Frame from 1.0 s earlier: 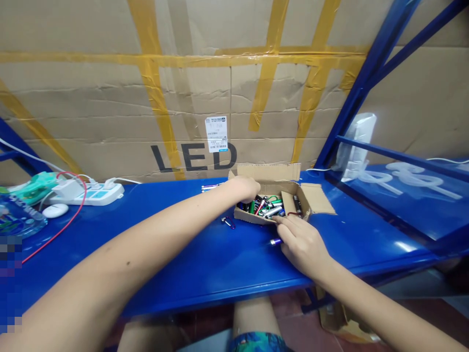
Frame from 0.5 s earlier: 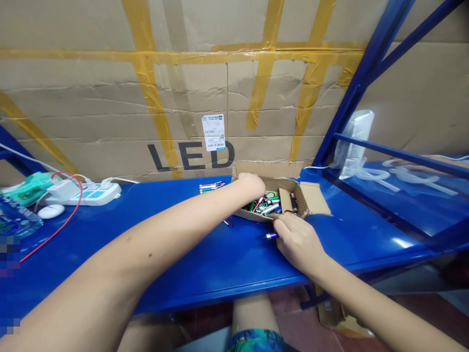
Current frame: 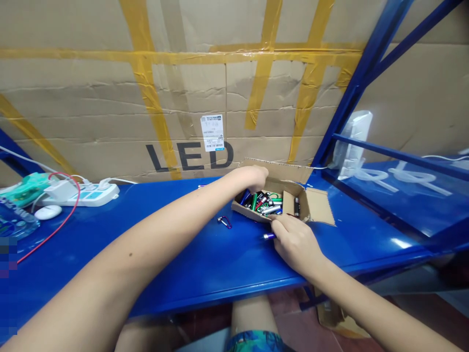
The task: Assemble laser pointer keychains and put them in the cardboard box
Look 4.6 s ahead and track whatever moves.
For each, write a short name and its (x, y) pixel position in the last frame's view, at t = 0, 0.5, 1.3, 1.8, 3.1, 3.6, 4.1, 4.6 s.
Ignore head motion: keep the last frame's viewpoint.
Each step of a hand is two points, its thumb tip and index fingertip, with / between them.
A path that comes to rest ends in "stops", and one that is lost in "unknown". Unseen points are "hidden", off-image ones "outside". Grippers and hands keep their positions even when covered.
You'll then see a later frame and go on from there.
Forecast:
small open cardboard box: (271, 198) (272, 205) (305, 185) (306, 200) stops
purple laser pointer barrel: hidden (250, 174) (189, 195) (195, 191) (189, 211) (186, 213) (188, 209) (179, 202)
silver button battery: hidden (211, 217) (211, 217) (211, 217) (197, 208) (195, 210) hidden hidden
left hand: (254, 193)/(266, 188) (249, 164)/(248, 165) (184, 201)/(179, 198) (191, 199)/(197, 186) (191, 218)/(193, 206) (190, 221)/(191, 208) (191, 214)/(188, 199) (183, 207)/(181, 192)
right hand: (282, 226)/(273, 234) (265, 206)/(272, 196) (297, 193)/(302, 198) (214, 199)/(211, 201) (198, 211)/(196, 212) (198, 211)/(195, 215) (197, 214)/(197, 204) (211, 208)/(204, 209)

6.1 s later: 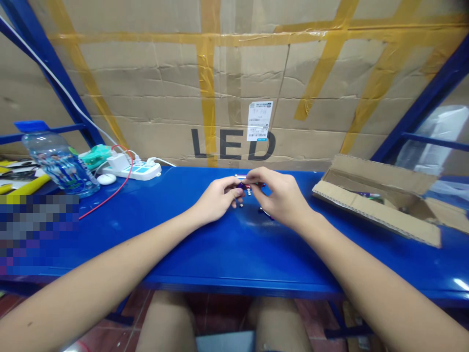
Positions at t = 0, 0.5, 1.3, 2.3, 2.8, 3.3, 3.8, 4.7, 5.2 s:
end cap with purple carabiner: (266, 213) (266, 213) (266, 213) (266, 213) (263, 209) (256, 183) (250, 191) (250, 196) (250, 195)
silver button battery: (241, 205) (243, 207) (249, 185) hidden hidden hidden hidden hidden hidden
left hand: (245, 189)/(247, 190) (238, 186)/(244, 184) (244, 193)/(247, 191) (242, 190)/(245, 187) (240, 187)/(244, 186) (246, 193)/(247, 193) (247, 195)/(250, 193) (246, 192)/(245, 196) (243, 190)/(243, 199)
right hand: (254, 183)/(246, 182) (243, 207)/(240, 209) (256, 180)/(257, 183) (262, 182)/(259, 184) (261, 206)/(261, 209) (252, 188)/(256, 184) (253, 189)/(252, 193) (248, 195)/(255, 196) (249, 195)/(254, 197)

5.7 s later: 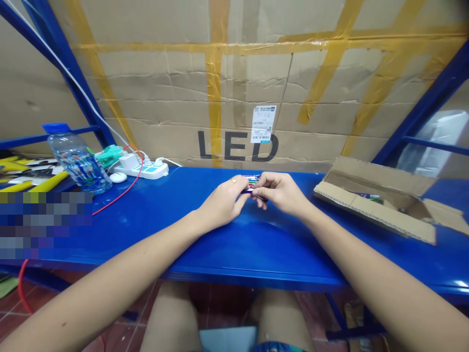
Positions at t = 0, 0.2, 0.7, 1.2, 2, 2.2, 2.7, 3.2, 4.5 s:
left hand: (249, 193)/(248, 195) (247, 186)/(248, 195) (248, 194)/(249, 196) (247, 192)/(249, 196) (249, 192)/(248, 195) (248, 195)/(245, 198) (247, 191)/(247, 197) (248, 188)/(250, 185) (249, 189)/(248, 191)

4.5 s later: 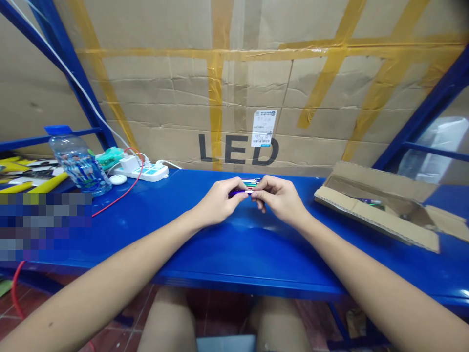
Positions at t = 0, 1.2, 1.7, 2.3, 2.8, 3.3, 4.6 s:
purple laser pointer barrel: (238, 193) (245, 196) (244, 191) (244, 190) (245, 192) (250, 190) (246, 192)
left hand: (249, 193)/(248, 196) (249, 197)/(246, 202) (250, 193)/(249, 195) (251, 186)/(249, 185) (219, 153)/(245, 166) (249, 191)/(250, 186) (243, 196)/(246, 193)

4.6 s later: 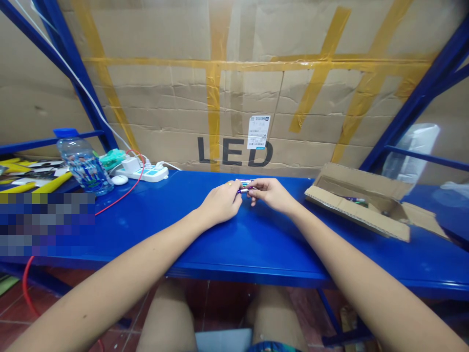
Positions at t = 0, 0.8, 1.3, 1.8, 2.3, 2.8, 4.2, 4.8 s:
end cap with purple carabiner: (252, 190) (253, 189) (253, 204) (257, 204) hidden hidden (257, 205) (264, 204)
left hand: (239, 194)/(242, 192) (242, 191)/(245, 194) (238, 205)/(242, 209) (237, 194)/(237, 195) (235, 197)/(231, 195) (242, 205)/(244, 211) (242, 209)/(244, 214) (281, 185)/(280, 187)
right hand: (245, 194)/(246, 191) (252, 190)/(252, 192) (253, 206)/(255, 209) (257, 206)/(258, 208) (249, 205)/(245, 206) (259, 196)/(251, 200) (260, 205)/(258, 205) (292, 184)/(297, 186)

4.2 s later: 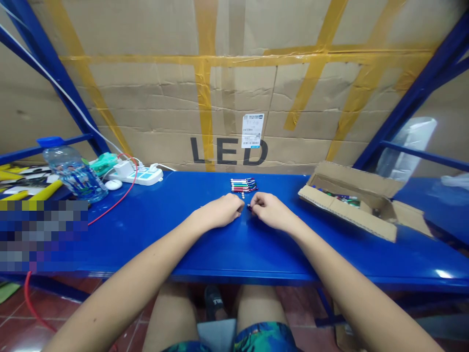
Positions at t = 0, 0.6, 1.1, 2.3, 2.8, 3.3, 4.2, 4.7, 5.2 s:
small open cardboard box: (351, 199) (351, 199) (354, 198) (349, 213) (345, 207) stops
left hand: (236, 213)/(238, 217) (272, 191)/(272, 192) (253, 202)/(254, 200) (324, 201)/(317, 200) (307, 210)/(304, 212) (304, 210)/(303, 214) stops
right hand: (253, 209)/(251, 208) (284, 188)/(288, 190) (324, 211)/(334, 215) (344, 199)/(343, 207) unknown

